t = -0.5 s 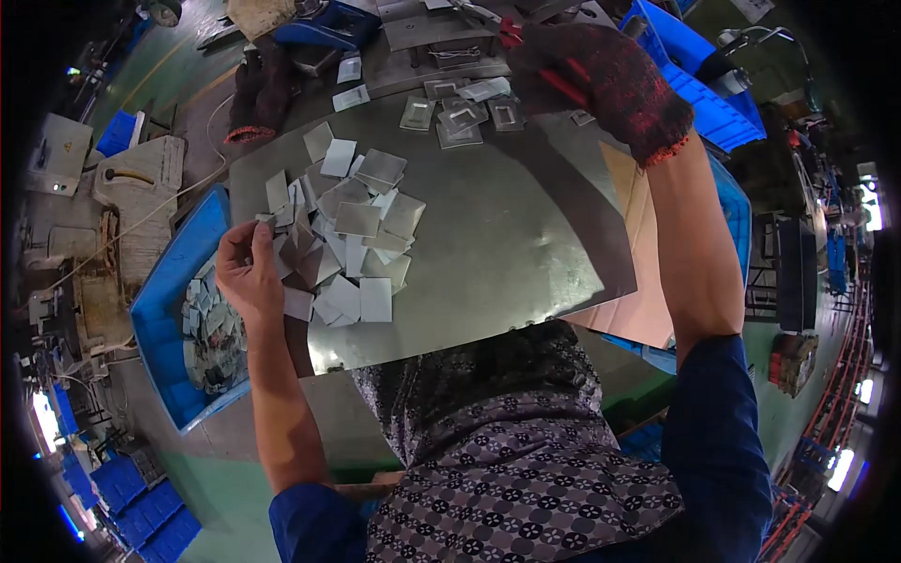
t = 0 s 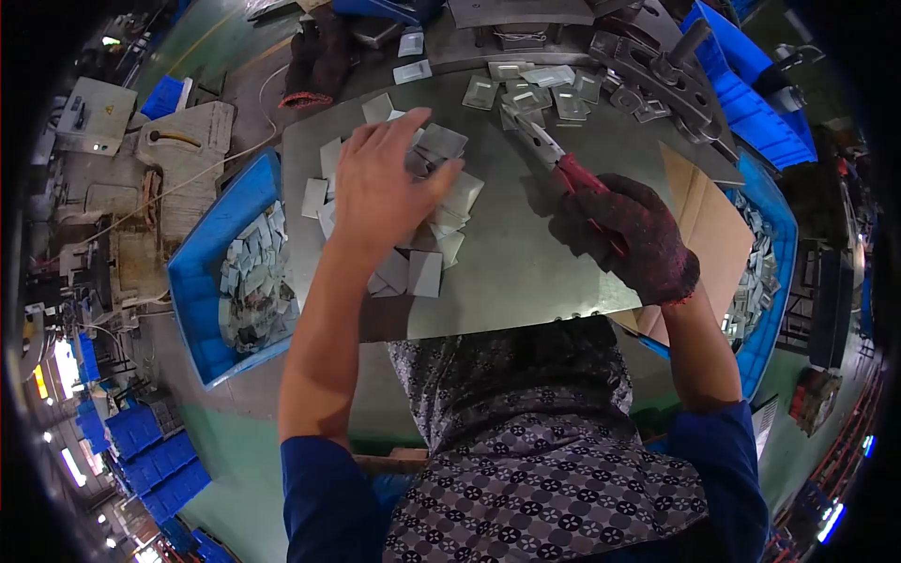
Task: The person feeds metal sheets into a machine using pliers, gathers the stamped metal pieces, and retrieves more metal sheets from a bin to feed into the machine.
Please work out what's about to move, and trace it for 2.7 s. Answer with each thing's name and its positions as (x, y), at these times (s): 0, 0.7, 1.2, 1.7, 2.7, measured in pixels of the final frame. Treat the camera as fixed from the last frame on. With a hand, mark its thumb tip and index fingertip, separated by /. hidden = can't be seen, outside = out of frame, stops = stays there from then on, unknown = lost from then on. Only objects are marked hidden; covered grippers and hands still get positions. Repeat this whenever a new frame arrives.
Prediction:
red-handled pliers: (563, 167) (566, 168) (538, 205) (501, 213) (576, 14)
small rectangular metal sheet: (441, 142) (441, 148) (398, 132) (409, 140) outside
left hand: (443, 161)/(422, 118) (447, 154)/(433, 123) (374, 138)/(372, 117) (379, 155)/(377, 142) (308, 193)/(305, 192)
right hand: (595, 207)/(573, 202) (594, 195)/(569, 208) (572, 240)/(545, 221) (548, 264)/(519, 247) (607, 22)/(585, 24)

